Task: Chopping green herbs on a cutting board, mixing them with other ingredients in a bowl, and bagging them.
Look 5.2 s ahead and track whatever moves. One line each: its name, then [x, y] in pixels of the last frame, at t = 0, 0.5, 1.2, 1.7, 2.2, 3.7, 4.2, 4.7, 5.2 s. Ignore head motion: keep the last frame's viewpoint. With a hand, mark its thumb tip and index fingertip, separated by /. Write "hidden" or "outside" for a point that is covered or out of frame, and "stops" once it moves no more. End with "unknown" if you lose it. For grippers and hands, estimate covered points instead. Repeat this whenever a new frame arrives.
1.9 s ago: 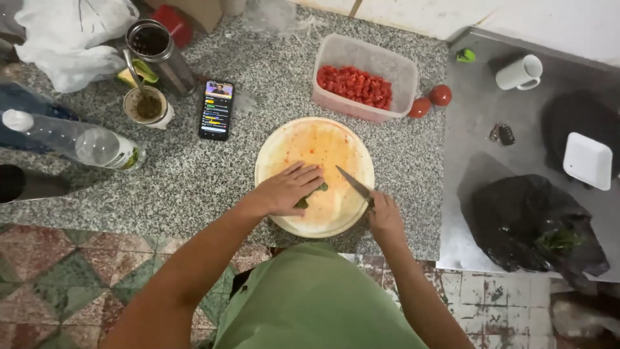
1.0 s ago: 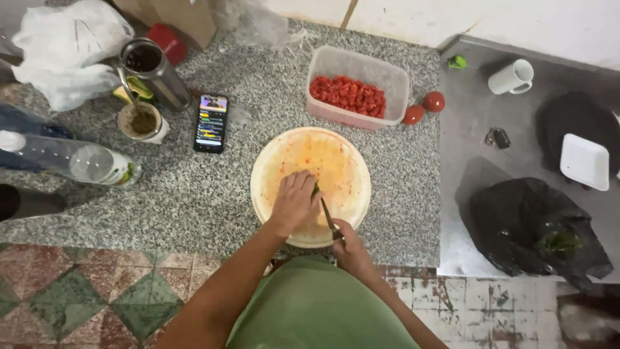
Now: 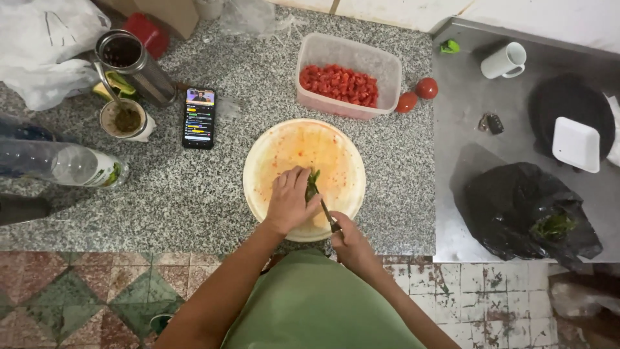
kitchen knife: [328, 216] [338, 210] [341, 215] [328, 190] [328, 190] [316, 176] [313, 174] [314, 179] [315, 186]
left hand: [319, 197]/[310, 170] [312, 189]/[311, 165] [318, 189]/[318, 176] [318, 190]/[320, 179] [316, 191]/[319, 179] [318, 202]/[318, 185] [313, 189]/[311, 187] [314, 194]/[311, 184] [303, 186]/[303, 186]
right hand: [332, 235]/[325, 214] [346, 230]/[337, 214] [352, 237]/[345, 217] [333, 213]/[330, 193] [331, 211]/[326, 193] [319, 201]/[316, 177] [320, 197]/[316, 176] [321, 201]/[319, 182] [324, 206]/[321, 192]

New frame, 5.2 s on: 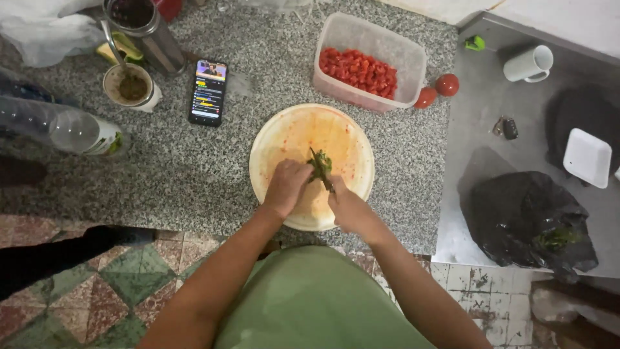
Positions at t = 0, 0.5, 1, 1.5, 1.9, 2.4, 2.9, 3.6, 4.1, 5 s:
kitchen knife: [324, 177] [324, 182] [319, 180] [318, 181] [320, 186] [320, 188] [317, 184] [314, 175] stops
right hand: [331, 199]/[329, 183] [329, 202]/[325, 193] [322, 205]/[319, 186] [324, 202]/[321, 183] [324, 209]/[322, 187] [324, 208]/[322, 191] [323, 207]/[319, 183] [320, 192]/[318, 175] stops

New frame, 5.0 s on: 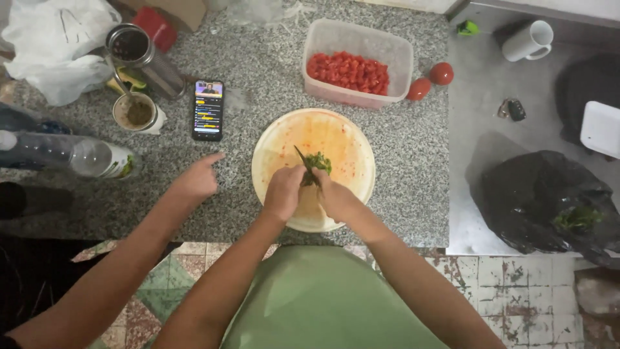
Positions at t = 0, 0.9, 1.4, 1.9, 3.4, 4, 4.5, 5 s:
kitchen knife: [310, 172] [309, 173] [309, 174] [306, 172] [307, 192] [301, 184] [331, 188] [350, 193]
left hand: [306, 177]/[307, 174] [307, 180]/[304, 179] [306, 179]/[302, 182] [300, 176]/[303, 180] [297, 182]/[296, 168] [293, 183]/[291, 171] [305, 164]/[307, 156] [310, 169]/[313, 163]
right hand: [318, 189]/[315, 173] [317, 201]/[310, 181] [317, 196]/[311, 180] [328, 217]/[315, 177] [317, 213]/[312, 197] [308, 202]/[301, 185] [346, 209]/[335, 189] [368, 220]/[358, 197]

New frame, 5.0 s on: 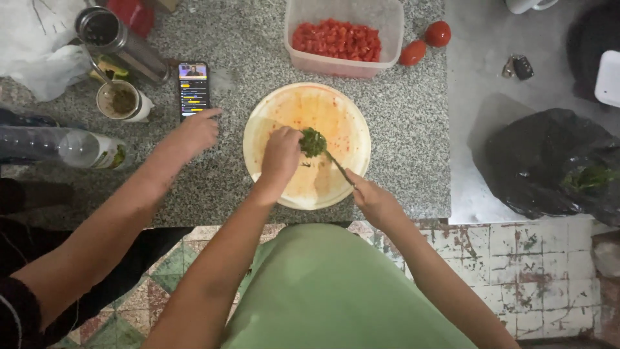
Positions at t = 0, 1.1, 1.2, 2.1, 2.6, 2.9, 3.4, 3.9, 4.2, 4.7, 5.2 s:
kitchen knife: [338, 167] [352, 155] [351, 156] [333, 153] [325, 154] [337, 144] [346, 150] [352, 154] [352, 159] [344, 163] [338, 171]
left hand: [299, 146]/[302, 139] [304, 155]/[305, 141] [310, 159]/[311, 143] [319, 158]/[302, 143] [308, 150]/[300, 141] [306, 143]/[304, 126] [302, 148]/[307, 136] [342, 165]/[356, 147] [311, 159]/[318, 136] [331, 168]/[344, 153] [293, 142]/[304, 133]
right hand: [358, 193]/[348, 170] [375, 168]/[358, 154] [375, 171]/[358, 156] [350, 167]/[333, 149] [337, 165]/[325, 154] [350, 160]/[339, 141] [357, 171]/[357, 148] [362, 174]/[364, 155] [364, 182]/[370, 167] [359, 169]/[354, 170] [357, 191]/[355, 183]

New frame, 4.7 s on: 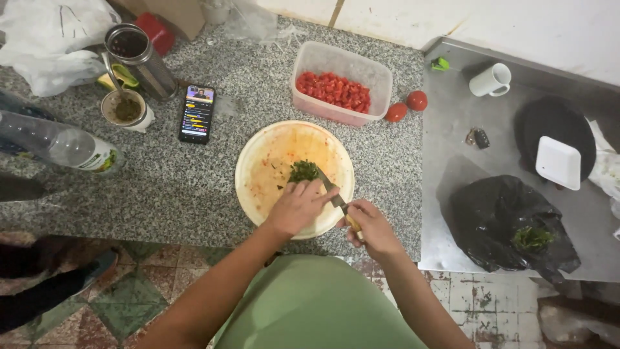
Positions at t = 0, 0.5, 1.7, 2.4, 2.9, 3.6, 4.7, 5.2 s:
kitchen knife: [336, 199] [330, 206] [376, 273] outside outside [596, 275] [563, 228] [544, 231]
handful of leafy herb sprigs: hidden hidden hidden hidden hidden hidden [542, 241] [529, 239]
left hand: [323, 202]/[337, 189] [293, 173]/[302, 167] [289, 177]/[292, 174] [357, 261]/[352, 251] [479, 269]/[481, 258] [530, 230]/[528, 223] [548, 236]/[532, 229] [523, 241]/[521, 231]
right hand: [351, 205]/[345, 206] [346, 226]/[344, 218] [381, 295]/[382, 288] outside outside [594, 294]/[593, 285] [559, 249]/[559, 237] [541, 250]/[541, 242]

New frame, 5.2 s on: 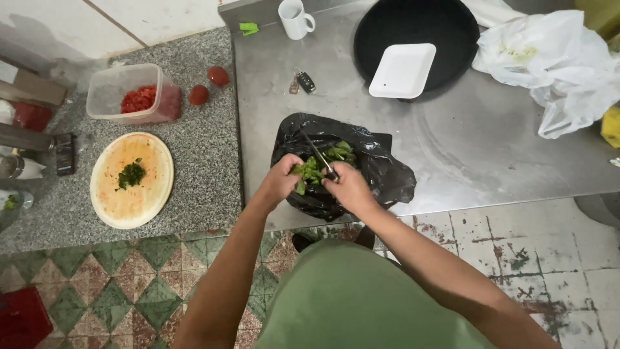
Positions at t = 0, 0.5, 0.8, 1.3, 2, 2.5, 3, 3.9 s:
kitchen knife: [322, 159] [312, 162] [318, 157] [310, 162] [312, 165] [325, 160] [378, 167] [387, 206]
handful of leafy herb sprigs: [307, 173] [304, 184] [305, 177] [302, 177] [299, 177] [267, 171] [268, 197] hidden
left hand: [297, 177]/[303, 166] [306, 162]/[306, 159] [303, 184]/[307, 168] [296, 181]/[303, 169] [303, 181]/[304, 177] [274, 177]/[271, 172] [265, 196]/[269, 189] [320, 190]/[324, 189]
right hand: [325, 182]/[325, 172] [315, 184]/[314, 175] [321, 180]/[318, 168] [317, 182]/[314, 174] [316, 184]/[320, 180] [329, 182]/[333, 179] [369, 181]/[371, 167] [382, 225]/[380, 213]

